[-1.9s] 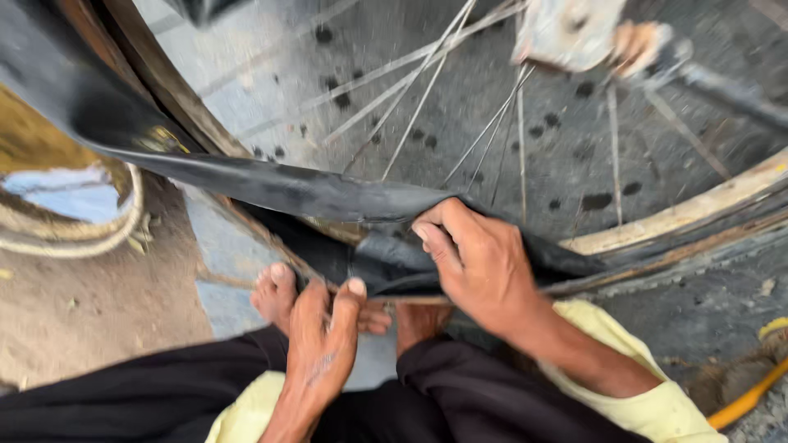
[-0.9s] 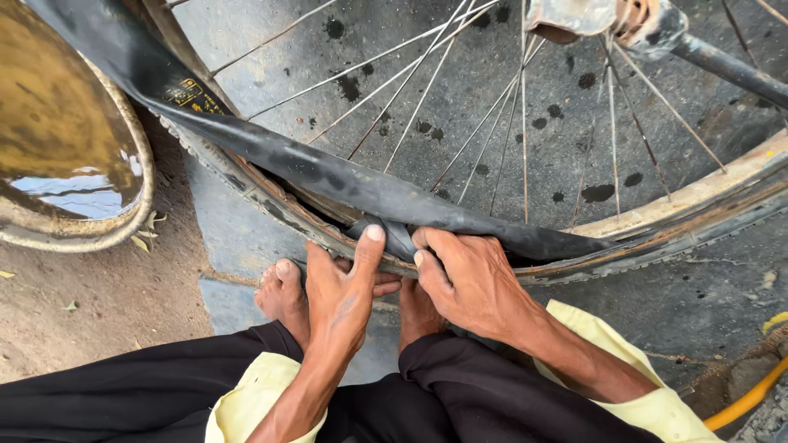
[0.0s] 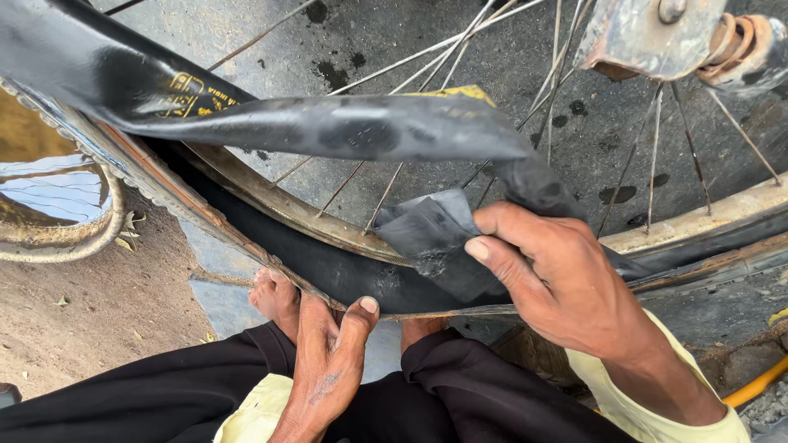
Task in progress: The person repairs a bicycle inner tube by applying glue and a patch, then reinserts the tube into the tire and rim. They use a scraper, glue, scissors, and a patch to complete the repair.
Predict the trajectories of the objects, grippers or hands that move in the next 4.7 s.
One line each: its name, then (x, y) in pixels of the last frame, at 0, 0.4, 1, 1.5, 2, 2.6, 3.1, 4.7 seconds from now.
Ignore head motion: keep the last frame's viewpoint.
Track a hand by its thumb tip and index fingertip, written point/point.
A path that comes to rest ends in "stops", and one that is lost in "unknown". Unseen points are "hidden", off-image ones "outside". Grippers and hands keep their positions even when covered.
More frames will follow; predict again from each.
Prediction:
black rubber inner tube: (332, 129) (332, 129) (332, 129) (332, 129) (276, 161) (246, 140) (233, 81) (309, 36)
small dark rubber piece: (433, 236) (393, 258) (376, 286) hidden hidden hidden hidden hidden
spoked bicycle wheel with tire: (529, 123) (530, 117) (531, 103) (508, 54) (520, 12) (494, 11) outside outside
left hand: (364, 308)/(341, 328) (370, 299)/(348, 295) (370, 300)/(330, 263) (375, 300)/(375, 263) (376, 290)/(379, 267) (373, 267)/(381, 251) (379, 251)/(388, 235) unknown
right hand: (473, 244)/(473, 235) (457, 279)/(444, 251) (437, 330)/(391, 286) (425, 298)/(402, 265) (445, 267)/(415, 234) (539, 250)/(511, 236) (495, 256)/(508, 232) (718, 162)/(717, 145)

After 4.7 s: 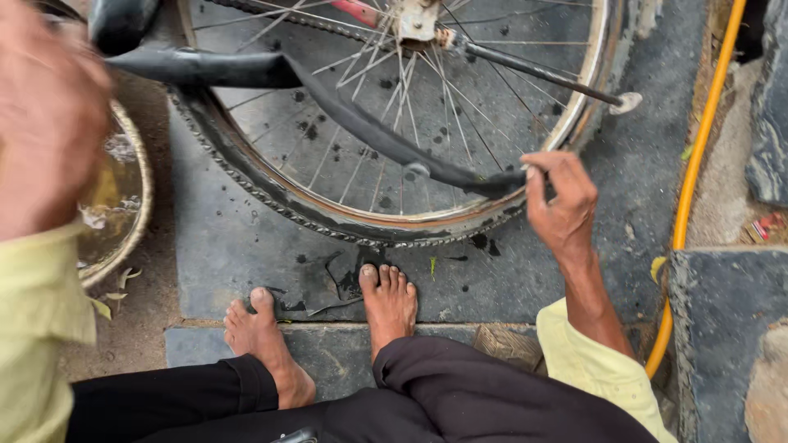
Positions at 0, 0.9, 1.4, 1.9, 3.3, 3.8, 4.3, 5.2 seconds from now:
black rubber inner tube: (326, 101) (333, 99) (310, 112) (276, 177) (239, 171) (217, 146) (204, 130) (244, 186)
spoked bicycle wheel with tire: (406, 55) (406, 74) (408, 69) (407, 73) (390, 68) (403, 38) (414, 9) (417, 32)
right hand: (533, 168)/(526, 155) (504, 238)/(526, 220) (413, 145)/(398, 131) (447, 224)/(436, 211) (529, 209)/(538, 193) (552, 202)/(549, 183) (383, 249)/(390, 237) (431, 244)/(435, 229)

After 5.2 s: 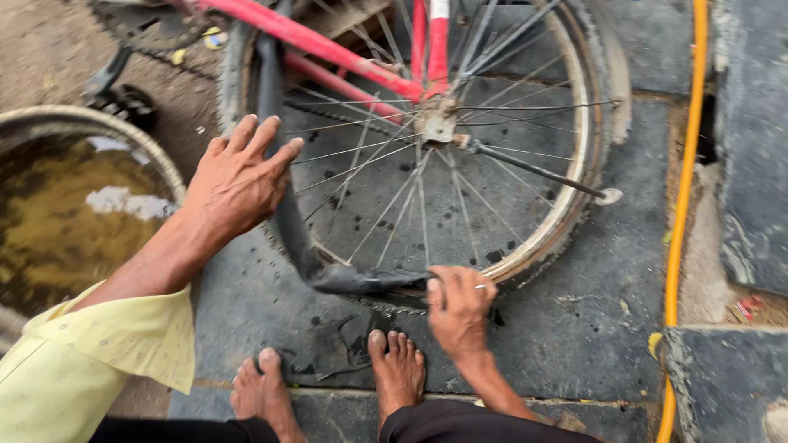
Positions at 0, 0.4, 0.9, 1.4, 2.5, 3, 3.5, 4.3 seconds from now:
black rubber inner tube: (289, 228) (299, 245) (301, 224) (297, 216) (302, 210) (284, 211) (281, 202) (301, 178)
spoked bicycle wheel with tire: (425, 129) (420, 132) (424, 141) (423, 151) (428, 171) (415, 175) (421, 172) (439, 148)
left hand: (282, 182)/(291, 146) (315, 193)/(296, 172) (284, 167)/(278, 170) (314, 290)/(335, 255) (336, 284)/(372, 247) (345, 284)/(339, 287) (346, 291)/(343, 297) (299, 256)/(336, 203)
right hand: (438, 282)/(440, 271) (432, 280)/(442, 283) (442, 281)/(455, 266) (380, 292)/(370, 268) (378, 260)/(367, 249) (452, 304)/(439, 302) (440, 340)/(406, 302) (399, 284)/(405, 286)

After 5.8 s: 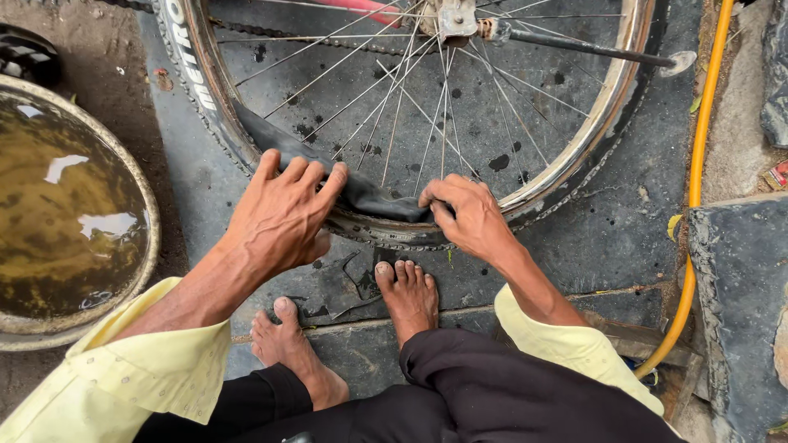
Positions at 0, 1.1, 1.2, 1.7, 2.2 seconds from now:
spoked bicycle wheel with tire: (437, 49) (437, 22) (443, 24) outside outside
left hand: (318, 237)/(334, 173) (314, 229)/(316, 182) (277, 209)/(304, 159) (260, 143)/(249, 140) (295, 172)/(280, 122)
right hand: (439, 206)/(430, 202) (414, 183)/(405, 181) (379, 203)/(372, 191) (358, 228)/(360, 221) (489, 146)/(477, 140)

